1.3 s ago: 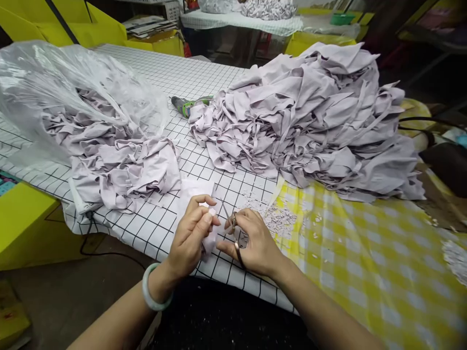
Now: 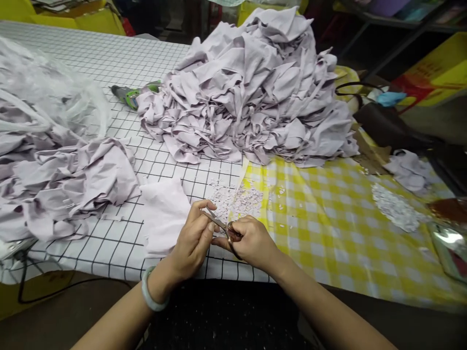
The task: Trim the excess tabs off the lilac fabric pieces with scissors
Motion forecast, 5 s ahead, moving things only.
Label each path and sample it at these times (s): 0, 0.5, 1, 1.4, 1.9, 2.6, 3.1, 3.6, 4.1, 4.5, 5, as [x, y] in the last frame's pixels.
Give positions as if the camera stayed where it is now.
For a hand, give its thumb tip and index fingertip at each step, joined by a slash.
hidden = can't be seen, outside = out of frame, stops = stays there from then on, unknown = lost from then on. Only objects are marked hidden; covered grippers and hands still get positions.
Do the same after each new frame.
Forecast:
metal scissors: [225, 227] [250, 209] [192, 216] [189, 199] [158, 204] [146, 215] [163, 215] [178, 210] [144, 191] [173, 199] [172, 223]
lilac fabric piece: [166, 214] [156, 210] [154, 235] [124, 220] [105, 257] [141, 247] [146, 235] [134, 243] [111, 234] [137, 235] [147, 249]
left hand: [210, 223]/[219, 234] [177, 251]/[178, 279] [141, 192]/[149, 190] [112, 175]/[106, 176] outside [121, 234]/[120, 199] [113, 214]/[123, 220] [102, 220]/[112, 226] [120, 232]/[147, 241] [133, 229]/[151, 230] [150, 229]/[160, 242]
right hand: [209, 240]/[239, 245] [228, 220]/[234, 209] [173, 226]/[187, 221] [166, 212]/[181, 205] [144, 214]/[151, 212] [133, 231]/[147, 226] [153, 229]/[171, 214] [161, 233]/[159, 219] [113, 204]/[131, 200] [147, 214]/[163, 209] [140, 249]/[166, 237]

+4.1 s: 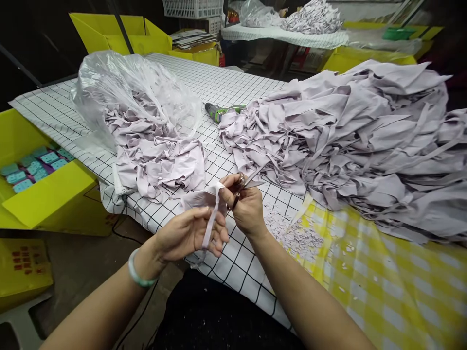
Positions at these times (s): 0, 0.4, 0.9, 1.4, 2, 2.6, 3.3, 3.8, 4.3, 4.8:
metal scissors: [242, 185] [253, 201] [244, 220] [256, 238] [264, 244] [282, 256] [239, 244] [362, 67] [206, 151] [216, 173]
lilac fabric piece: [207, 206] [219, 216] [224, 230] [219, 213] [224, 214] [235, 219] [216, 228] [329, 63] hidden hidden
lilac fabric piece: hidden hidden hidden hidden hidden hidden hidden hidden [188, 157] [190, 172]
left hand: [211, 208]/[225, 224] [225, 209]/[232, 217] [235, 216]/[237, 230] [244, 221]/[247, 241] [255, 229]/[257, 249] [279, 241]/[285, 256] [212, 244]/[213, 223] [317, 110]/[322, 81] [194, 179]/[197, 175] [210, 207]/[213, 207]
right hand: [220, 186]/[226, 188] [231, 203]/[238, 205] [221, 227]/[231, 229] [239, 256]/[257, 254] [248, 258]/[270, 264] [265, 264]/[290, 279] [226, 269]/[240, 247] [336, 79]/[367, 76] [202, 158]/[206, 154] [204, 184]/[214, 181]

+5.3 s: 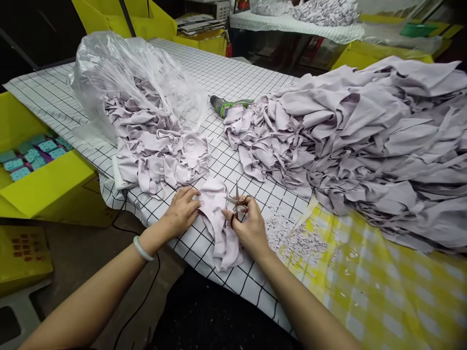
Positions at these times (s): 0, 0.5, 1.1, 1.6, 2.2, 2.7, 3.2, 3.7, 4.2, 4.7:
metal scissors: [236, 203] [229, 182] [245, 205] [254, 217] [266, 238] [269, 239] [296, 255] [304, 252] [254, 200] [250, 172]
lilac fabric piece: [219, 222] [220, 218] [227, 228] [234, 224] [233, 207] [236, 207] [249, 219] [235, 223] [240, 220] [227, 211]
left hand: [196, 208]/[201, 208] [197, 217]/[197, 229] [222, 195]/[231, 213] [227, 201]/[236, 220] [258, 224]/[263, 246] [265, 227]/[269, 249] [300, 240]/[297, 257] [229, 191]/[237, 190] [229, 190]/[227, 191] [220, 223]/[219, 235]
right hand: [224, 212]/[235, 205] [213, 193]/[222, 187] [220, 218]/[231, 208] [233, 230]/[241, 219] [253, 254]/[275, 257] [254, 253]/[278, 261] [282, 256]/[305, 285] [283, 255]/[296, 249] [240, 201]/[245, 198] [229, 193]/[228, 183]

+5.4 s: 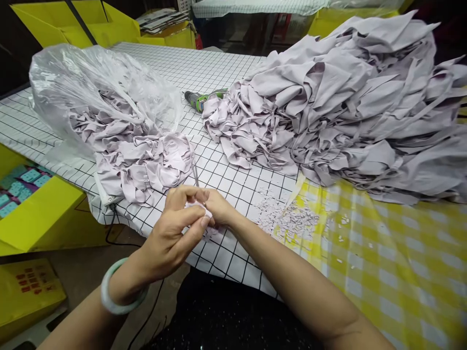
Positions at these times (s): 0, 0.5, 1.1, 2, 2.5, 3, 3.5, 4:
metal scissors: [196, 181] [232, 218] [238, 222] [286, 240] [247, 224] [326, 57] [230, 164] [230, 184]
lilac fabric piece: [204, 220] [213, 221] [222, 219] [233, 214] [212, 225] [287, 58] hidden hidden
lilac fabric piece: hidden hidden hidden hidden hidden hidden [190, 164] [201, 195]
left hand: [206, 216]/[214, 230] [209, 205]/[221, 220] [222, 213]/[231, 233] [286, 226]/[285, 245] [207, 236]/[201, 208] [258, 108]/[258, 88] [212, 182]/[214, 187] [212, 181]/[216, 180]
right hand: [188, 208]/[190, 204] [216, 237]/[236, 228] [220, 242]/[250, 239] [268, 243]/[294, 261] [238, 246]/[243, 213] [309, 64]/[340, 47] [213, 168]/[221, 164] [220, 191]/[224, 184]

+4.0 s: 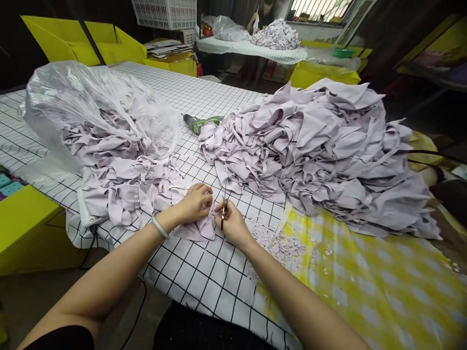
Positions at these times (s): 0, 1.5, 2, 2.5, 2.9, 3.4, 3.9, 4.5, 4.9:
metal scissors: [224, 210] [239, 219] [240, 244] [243, 247] [245, 248] [271, 261] [299, 247] [222, 219] [227, 220]
lilac fabric piece: [194, 220] [205, 227] [206, 229] [203, 227] [205, 226] [217, 233] [203, 247] [207, 263] [206, 260]
left hand: [206, 204]/[210, 204] [218, 226]/[225, 240] [222, 231]/[231, 250] [227, 237]/[234, 256] [232, 241]/[239, 256] [265, 249]/[267, 264] [178, 218]/[187, 214] [200, 231]/[204, 242] [207, 235]/[215, 246]
right hand: [213, 217]/[218, 209] [208, 233]/[218, 231] [223, 263]/[244, 259] [226, 264]/[254, 266] [228, 262]/[255, 269] [258, 261]/[280, 281] [278, 249]/[289, 243] [207, 223]/[210, 216] [210, 228]/[213, 221]

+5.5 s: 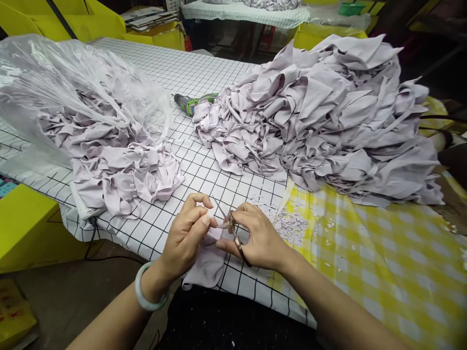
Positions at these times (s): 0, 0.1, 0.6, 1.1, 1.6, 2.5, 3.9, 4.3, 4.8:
metal scissors: [230, 222] [230, 225] [233, 229] [255, 234] [256, 238] [250, 177] [191, 173] [213, 207] [230, 228]
lilac fabric piece: [207, 257] [208, 258] [210, 259] [206, 235] [208, 244] hidden hidden hidden hidden
lilac fabric piece: hidden hidden hidden hidden hidden [172, 179] [188, 219] [197, 231] [214, 230]
left hand: [207, 215]/[215, 233] [212, 217]/[216, 240] [221, 222]/[227, 239] [251, 227]/[258, 240] [199, 255]/[199, 225] [205, 190]/[204, 193] [173, 236]/[186, 244] [183, 201]/[198, 214] [200, 211]/[209, 228]
right hand: [214, 243]/[231, 235] [214, 247]/[234, 239] [216, 249]/[244, 246] [241, 245]/[265, 253] [243, 258]/[248, 219] [235, 181]/[244, 173] [173, 191]/[186, 190] [190, 221]/[201, 218] [214, 256]/[236, 246]

